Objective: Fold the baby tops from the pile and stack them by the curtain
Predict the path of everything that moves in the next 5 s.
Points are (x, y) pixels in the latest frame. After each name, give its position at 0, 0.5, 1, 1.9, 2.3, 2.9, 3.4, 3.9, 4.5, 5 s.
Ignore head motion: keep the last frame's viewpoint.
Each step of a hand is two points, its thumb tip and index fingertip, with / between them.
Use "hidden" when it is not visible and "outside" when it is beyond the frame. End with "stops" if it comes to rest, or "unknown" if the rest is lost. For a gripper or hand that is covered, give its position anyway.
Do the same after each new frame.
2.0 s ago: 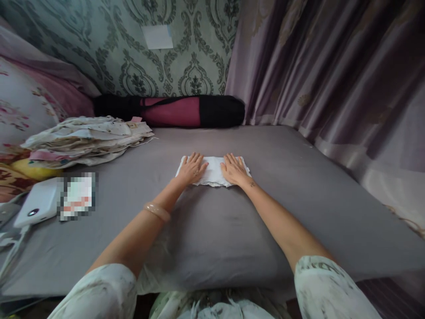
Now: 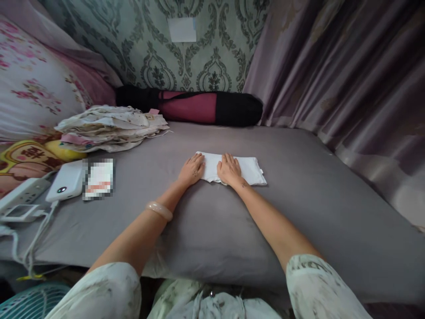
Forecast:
left hand: (203, 164)/(205, 157) (192, 160)/(196, 151) (189, 160)/(194, 150) (193, 154)/(197, 150) (211, 168)/(210, 159) (212, 171)/(210, 160) unknown
right hand: (221, 162)/(224, 155) (208, 162)/(212, 155) (202, 161)/(206, 153) (203, 155)/(202, 147) (215, 164)/(214, 157) (229, 164)/(232, 155) (235, 164)/(238, 157) (244, 166)/(246, 159) (257, 166)/(260, 169) (257, 169)/(256, 166)

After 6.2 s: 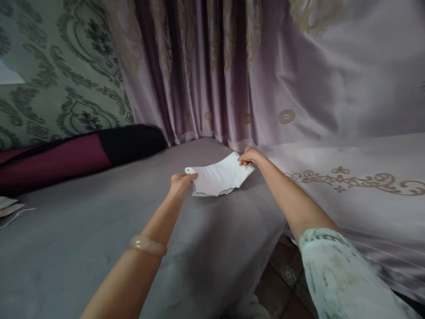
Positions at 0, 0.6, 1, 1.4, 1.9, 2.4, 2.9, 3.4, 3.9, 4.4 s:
folded plain white baby top: (219, 178) (238, 169) (236, 173) (237, 171) stops
left hand: (198, 175)/(194, 179) (222, 175)/(220, 177) (219, 181)/(213, 178) (226, 186)/(226, 182) (180, 192)/(180, 186) (168, 203)/(168, 196) (168, 203)/(167, 196) unknown

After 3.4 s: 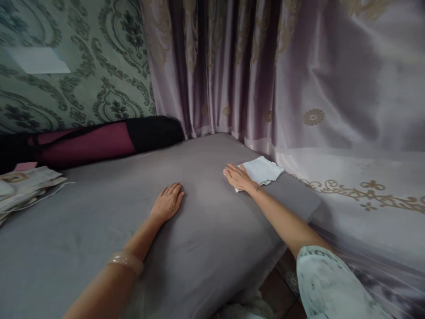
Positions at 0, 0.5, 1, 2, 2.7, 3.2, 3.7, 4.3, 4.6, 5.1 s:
white baby top with hippo print: (16, 182) (16, 182) (16, 182) (16, 182) (16, 182) outside outside outside (98, 175) (104, 195)
right hand: (225, 174)/(223, 171) (240, 168)/(244, 164) (205, 170)/(208, 163) (170, 193)/(173, 183) (169, 193)/(172, 183) (169, 193)/(172, 183) (170, 193)/(172, 183) (169, 193)/(171, 184) (170, 193)/(170, 183) (160, 183)/(156, 173)

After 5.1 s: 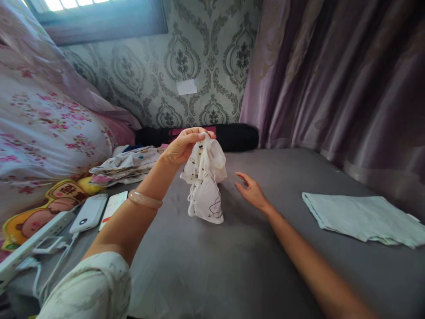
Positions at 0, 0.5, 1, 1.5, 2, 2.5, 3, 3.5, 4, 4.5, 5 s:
white baby top with hippo print: (206, 178) (196, 182) (194, 187) (226, 193) (226, 192) (218, 178) (223, 158) (224, 163) (225, 163) (229, 162) (225, 157)
left hand: (206, 133)/(205, 138) (186, 139)/(187, 141) (177, 155)/(174, 154) (201, 170)/(198, 170) (206, 161)/(196, 171) (196, 147)/(193, 149) (198, 139)/(194, 140) (198, 138)/(194, 138) (200, 137)/(197, 139) (204, 137)/(200, 138) (205, 133)/(203, 134)
right hand: (236, 184)/(234, 174) (223, 176)/(224, 173) (218, 176)/(224, 175) (248, 164)/(246, 169) (251, 166)/(250, 171) (257, 155)/(257, 156) (251, 137)/(252, 142) (249, 139)/(250, 144) (253, 137)/(252, 141) (255, 134)/(254, 138) (253, 133)/(252, 137)

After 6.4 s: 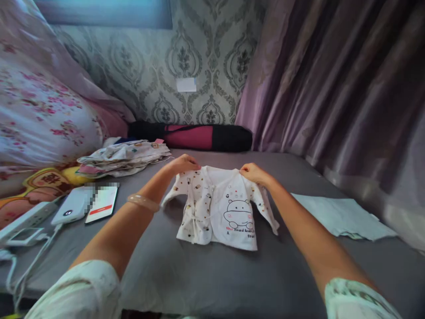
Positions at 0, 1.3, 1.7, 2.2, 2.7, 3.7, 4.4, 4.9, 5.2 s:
white baby top with hippo print: (218, 206) (218, 190) stops
left hand: (202, 168)/(198, 170) (205, 166)/(203, 167) (205, 168)/(202, 166) (231, 176)/(233, 174) (235, 179)/(237, 175) (236, 181)/(237, 175) (236, 181)/(236, 174) (237, 182)/(234, 174) (221, 188)/(222, 180)
right hand: (238, 172)/(240, 176) (232, 169)/(232, 170) (232, 168)/(233, 168) (259, 195)/(263, 198) (264, 192)/(265, 192) (273, 183)/(273, 182) (242, 179)/(246, 176) (256, 182)/(259, 177) (224, 175)/(228, 170)

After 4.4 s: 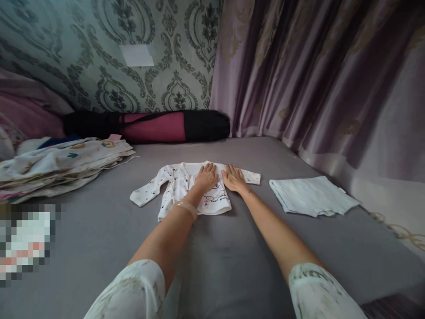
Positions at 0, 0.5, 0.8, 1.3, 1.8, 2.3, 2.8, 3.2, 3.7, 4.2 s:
left hand: (216, 174)/(215, 167) (217, 176)/(213, 166) (200, 187)/(201, 177) (159, 186)/(162, 180) (138, 191)/(136, 193) (135, 184)/(129, 186) (123, 176)/(125, 175) (139, 175)/(139, 171) (159, 179)/(158, 172) (132, 181)/(131, 175)
right hand: (223, 172)/(227, 166) (238, 173)/(240, 166) (202, 170)/(206, 163) (197, 168)/(206, 163) (173, 172)/(170, 169) (170, 174)/(173, 166) stops

